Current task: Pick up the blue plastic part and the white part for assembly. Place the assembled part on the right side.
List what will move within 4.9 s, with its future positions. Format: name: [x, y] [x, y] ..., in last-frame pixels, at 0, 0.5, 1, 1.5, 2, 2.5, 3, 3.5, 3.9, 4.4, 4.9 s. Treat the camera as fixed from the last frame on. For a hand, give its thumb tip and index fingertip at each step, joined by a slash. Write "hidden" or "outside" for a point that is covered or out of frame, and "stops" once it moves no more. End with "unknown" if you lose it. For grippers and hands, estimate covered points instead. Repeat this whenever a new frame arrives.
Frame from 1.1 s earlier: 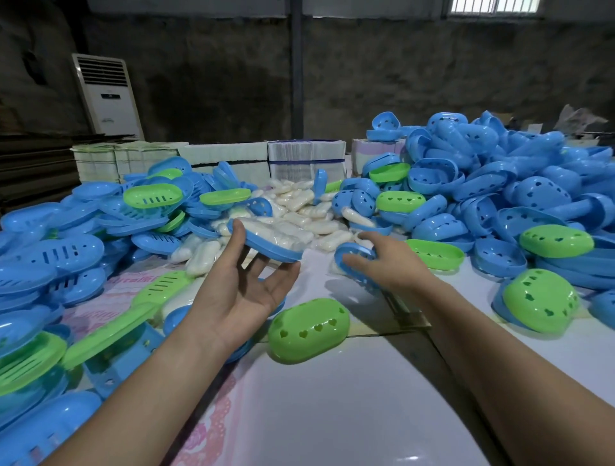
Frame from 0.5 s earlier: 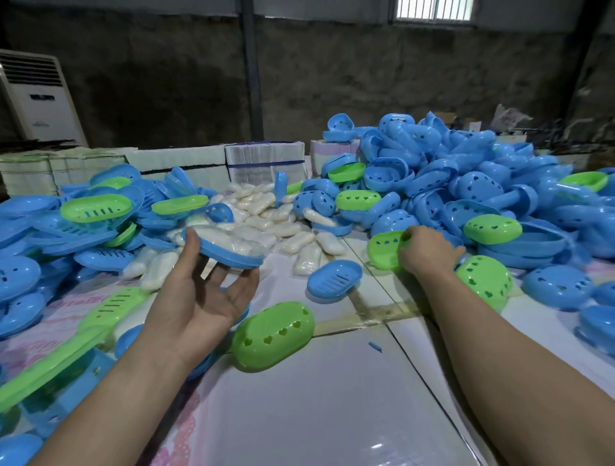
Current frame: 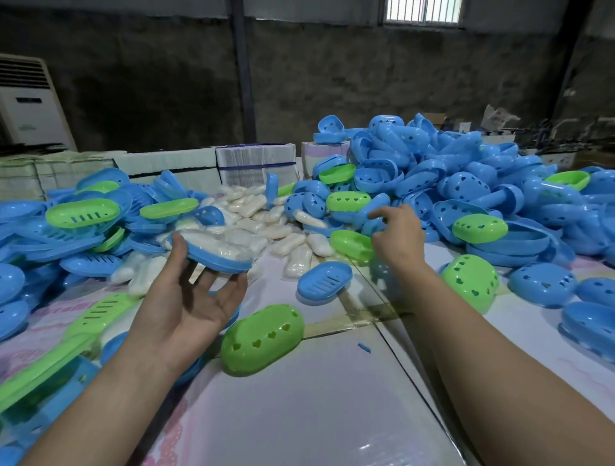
blue soap dish tray: [215, 259] [221, 270] [221, 266] [220, 262] [211, 258] [211, 247] [216, 245] [224, 253] [229, 259] [331, 241] hidden
white wrapped soap bar: [217, 245] [227, 256] [227, 254] [231, 253] [220, 248] [217, 234] hidden hidden hidden hidden hidden
blue perforated soap dish lid: [396, 219] [264, 237] [242, 244] [251, 269] [241, 275] [231, 249] [230, 256] [229, 260] [231, 265] [334, 234] hidden
left hand: [184, 232]/[218, 233] [203, 236]/[236, 238] [202, 238]/[231, 235] [208, 242]/[228, 234] [195, 236]/[222, 232] [217, 245]/[210, 220] [235, 250]/[215, 216] [237, 251]/[217, 207] [238, 257]/[224, 211] [226, 250]/[226, 225] unknown
right hand: [387, 234]/[369, 215] [289, 230]/[293, 188] [288, 272]/[249, 233] [251, 254]/[248, 242] [241, 260]/[228, 235] [237, 262]/[250, 201] [237, 268]/[241, 208] [244, 271]/[242, 213] [244, 276]/[240, 220] [323, 248]/[328, 200] unknown

